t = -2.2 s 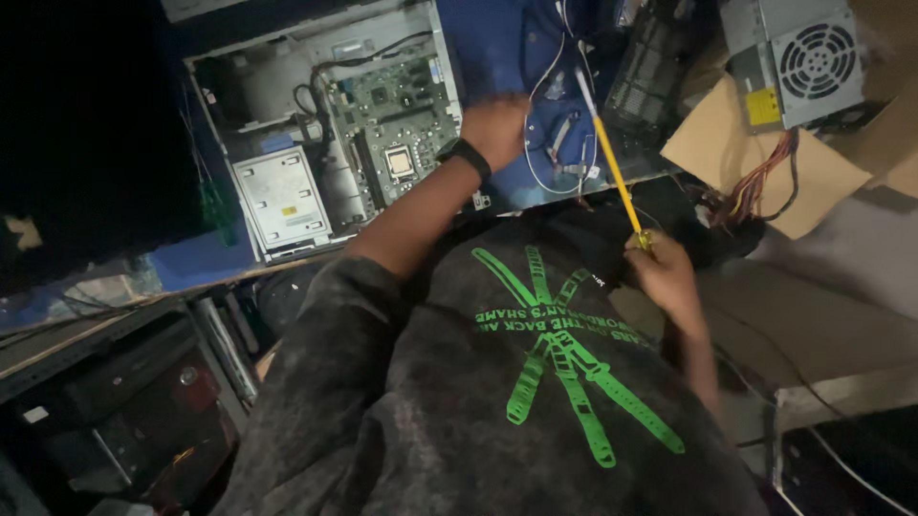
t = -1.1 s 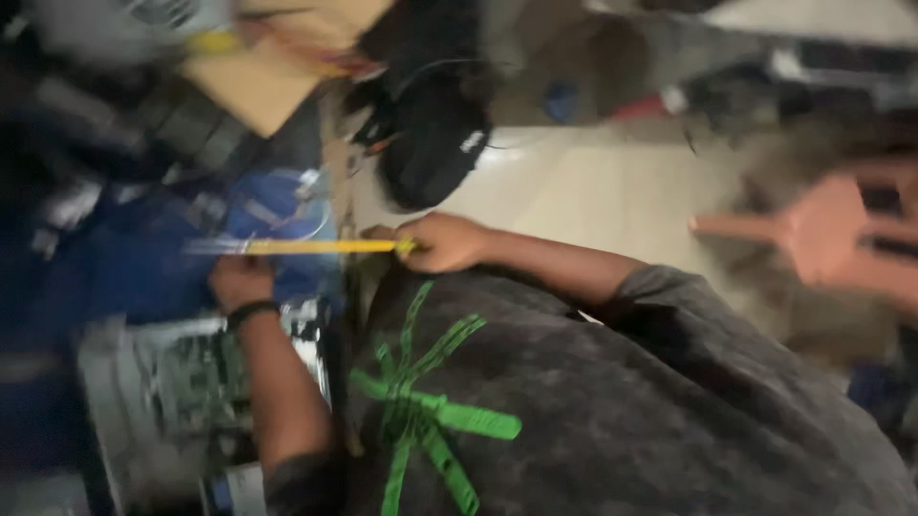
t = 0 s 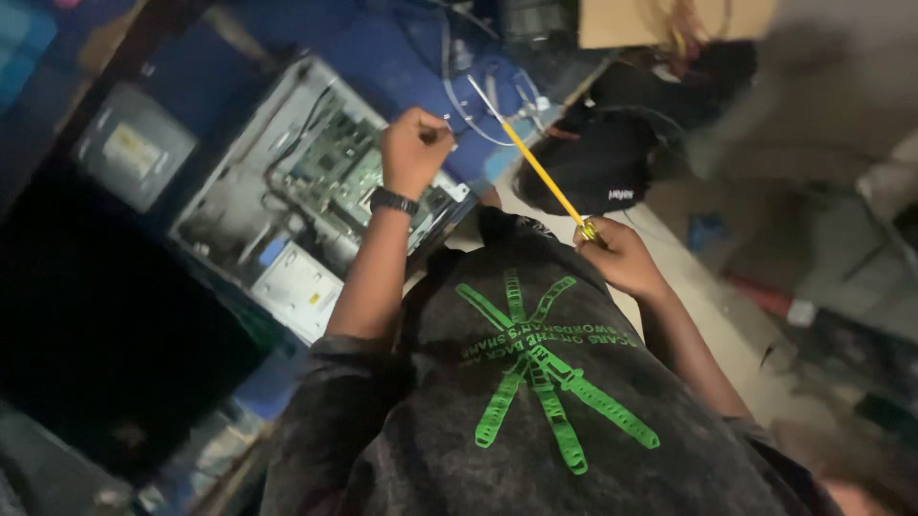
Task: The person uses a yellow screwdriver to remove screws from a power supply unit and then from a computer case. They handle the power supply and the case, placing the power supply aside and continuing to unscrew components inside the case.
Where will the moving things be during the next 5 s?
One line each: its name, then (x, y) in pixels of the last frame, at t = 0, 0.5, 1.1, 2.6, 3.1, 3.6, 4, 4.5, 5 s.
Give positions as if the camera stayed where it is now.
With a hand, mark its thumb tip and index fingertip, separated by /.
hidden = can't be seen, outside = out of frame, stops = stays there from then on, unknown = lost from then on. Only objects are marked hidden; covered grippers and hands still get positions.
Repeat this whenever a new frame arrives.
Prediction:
yellow screwdriver: (538, 166) (452, 206) (432, 242) (401, 286) (372, 271) (411, 225) (395, 213) (392, 225) (391, 225)
small metal screw: (452, 140) (316, 248) (308, 285) (289, 310) (287, 280) (391, 233) hidden hidden hidden
left hand: (457, 121)/(448, 113) (310, 252)/(308, 237) (305, 292)/(300, 274) (282, 316)/(275, 300) (278, 284)/(270, 272) (380, 234)/(386, 222) (384, 248)/(384, 231) (386, 242)/(389, 230) (390, 242)/(393, 230)
right hand: (581, 246)/(579, 245) (521, 236)/(525, 234) (498, 250)/(512, 244) (464, 301)/(478, 301) (467, 260)/(454, 242) (452, 212)/(431, 190) (382, 243)/(359, 234) (374, 255)/(351, 250) (372, 256)/(351, 251)

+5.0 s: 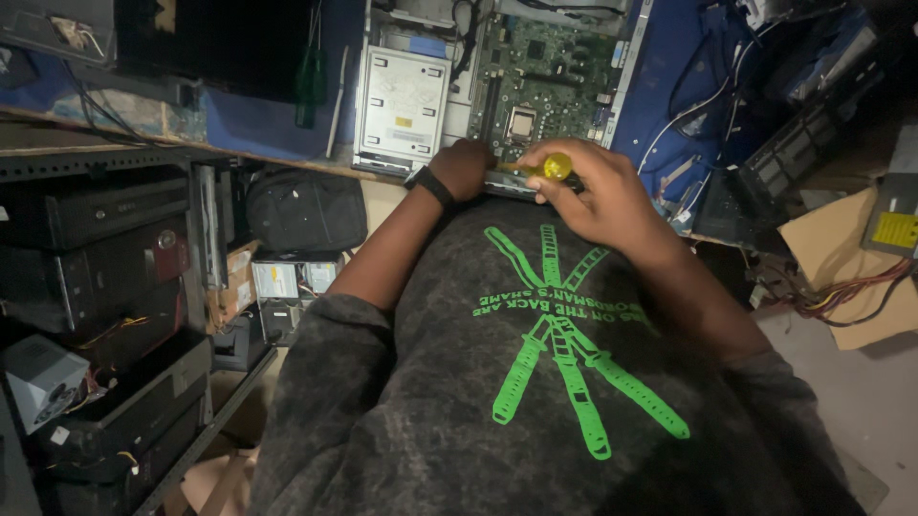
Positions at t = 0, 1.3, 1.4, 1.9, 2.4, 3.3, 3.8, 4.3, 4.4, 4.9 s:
yellow screwdriver: (535, 169) (523, 186) (522, 187) hidden hidden (569, 215) (686, 245) (682, 261) (682, 259) (654, 229)
left hand: (492, 168)/(501, 163) (510, 192)/(517, 160) (511, 201)/(520, 167) (518, 197)/(523, 169) (523, 194)/(533, 172) (541, 208)/(549, 199) (667, 168)/(692, 155) (681, 144)/(675, 149) (681, 145)/(675, 149) (684, 139)/(689, 146)
right hand: (532, 182)/(529, 160) (512, 213)/(507, 169) (512, 216)/(535, 173) (495, 223)/(507, 185) (522, 195)/(546, 170) (617, 281)/(630, 254) (630, 304)/(629, 298) (641, 313)/(642, 307) (642, 314)/(643, 308) (628, 300)/(629, 293)

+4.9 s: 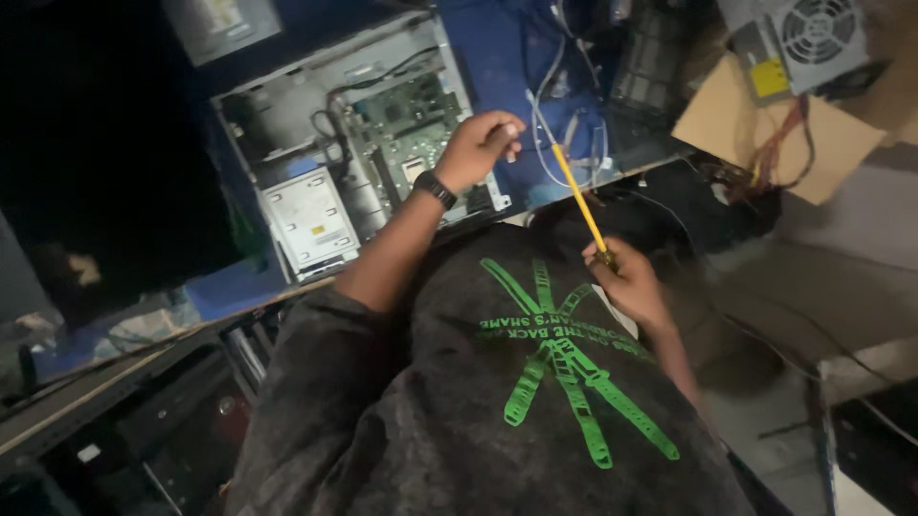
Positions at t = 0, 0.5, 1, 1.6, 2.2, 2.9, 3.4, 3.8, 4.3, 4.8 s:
yellow screwdriver: (575, 191) (491, 201) (480, 222) (472, 254) (434, 232) (357, 126) (353, 124) (353, 128) (336, 128) (319, 106)
small metal screw: (516, 132) (390, 152) (376, 193) (375, 244) hidden hidden hidden hidden hidden hidden
left hand: (525, 116)/(536, 117) (383, 152)/(393, 137) (370, 191)/(381, 184) (369, 244)/(382, 236) (372, 248)/(387, 236) (342, 149)/(364, 126) (343, 146)/(366, 121) (343, 148)/(367, 122) (356, 137)/(347, 98) (346, 130)/(340, 106)
right hand: (590, 263)/(588, 257) (543, 256)/(539, 249) (542, 266)/(538, 256) (539, 287)/(535, 261) (496, 231)/(491, 206) (318, 149)/(313, 114) (309, 147)/(301, 112) (308, 151)/(303, 117) (293, 142)/(311, 107) (294, 126)/(309, 95)

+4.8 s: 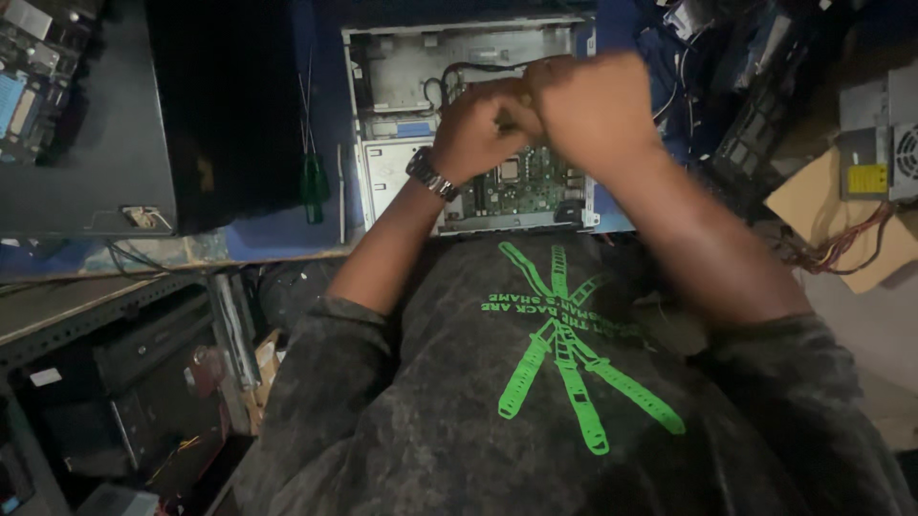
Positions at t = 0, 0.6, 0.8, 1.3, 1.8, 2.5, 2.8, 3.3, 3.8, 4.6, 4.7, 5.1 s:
yellow screwdriver: (525, 100) hidden hidden hidden (515, 103) (547, 113) (631, 195) (664, 239) (702, 263) (656, 232) (648, 229) (606, 214)
small metal screw: hidden hidden hidden hidden hidden hidden hidden hidden hidden (643, 145) (621, 142) (550, 144)
left hand: (522, 127)/(528, 105) (526, 114)/(521, 73) (528, 116)/(526, 80) (519, 110)/(522, 78) (525, 113)/(525, 70) (543, 128)/(539, 94) (546, 177)/(535, 171) (670, 189)/(705, 171) (679, 158)/(676, 163) (645, 141)/(648, 127) (622, 133)/(625, 121) (546, 140)/(544, 123)
right hand: (514, 114)/(538, 91) (508, 111)/(514, 85) (507, 111)/(530, 89) (511, 105)/(548, 84) (538, 122)/(543, 89) (547, 113)/(583, 111) (716, 218)/(712, 218) (645, 274)/(645, 297) (685, 300)/(676, 315) (668, 285)/(670, 302) (664, 282)/(668, 298) (635, 270)/(642, 282)

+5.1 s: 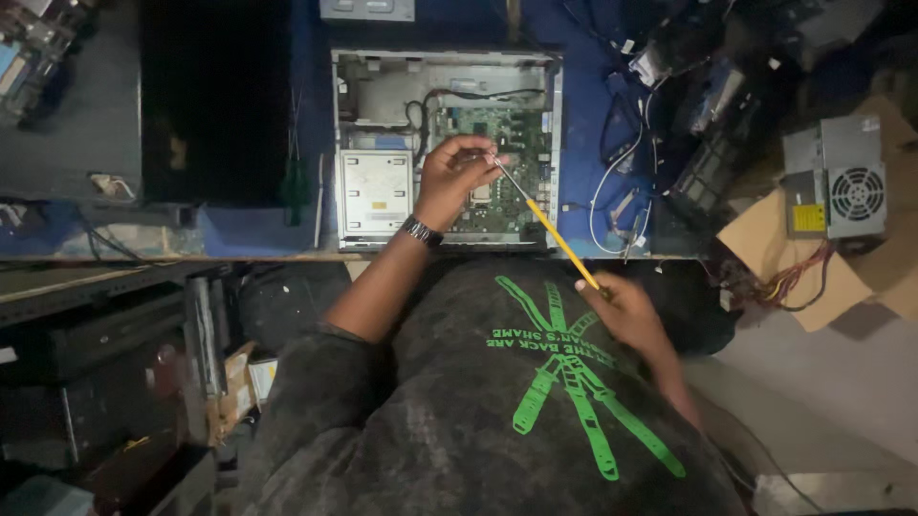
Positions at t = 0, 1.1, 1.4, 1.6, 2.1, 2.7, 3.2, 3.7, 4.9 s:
yellow screwdriver: (555, 234) (531, 227) (562, 195) (548, 138) (507, 94) (498, 96) (494, 93) (485, 88) (489, 86)
small metal screw: (495, 159) (417, 179) (451, 176) hidden hidden hidden hidden hidden hidden
left hand: (491, 155)/(490, 139) (416, 176)/(419, 166) (440, 176)/(451, 166) (440, 144)/(467, 136) (447, 112)/(471, 100) (455, 106)/(475, 96) (450, 103)/(472, 83) (477, 95)/(484, 83) (485, 94)/(489, 83)
right hand: (579, 289)/(587, 302) (624, 286)/(622, 265) (631, 225)/(643, 212) (580, 153)/(593, 133) (489, 93)/(491, 79) (476, 94)/(475, 85) (470, 92)/(469, 83) (454, 87)/(459, 75) (449, 87)/(456, 60)

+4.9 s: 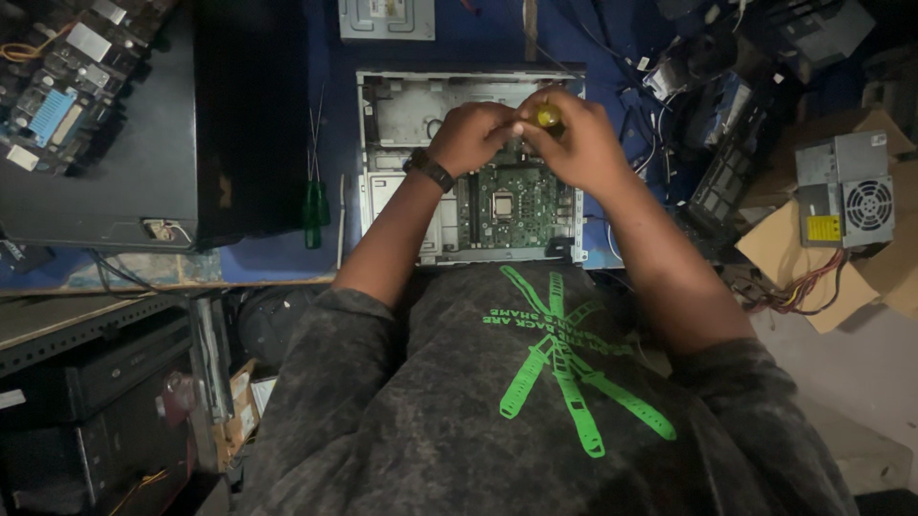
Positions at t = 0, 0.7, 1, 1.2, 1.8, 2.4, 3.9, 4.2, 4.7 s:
yellow screwdriver: (541, 119) (533, 112) (530, 109) (527, 106) (527, 107) (527, 108) (681, 300) (678, 297) (634, 269)
left hand: (530, 123)/(532, 112) (540, 112)/(538, 87) (540, 99)/(540, 75) (543, 117)/(545, 98) (543, 103)/(548, 66) (541, 102)/(540, 82) (656, 220)/(660, 221) (649, 211)/(645, 214) (619, 211)/(625, 202)
right hand: (509, 123)/(517, 98) (515, 99)/(530, 81) (528, 107)/(524, 83) (517, 84)/(552, 81) (542, 101)/(532, 85) (553, 115)/(541, 93) (659, 335)/(652, 354) (655, 336)/(651, 353) (630, 322)/(641, 344)

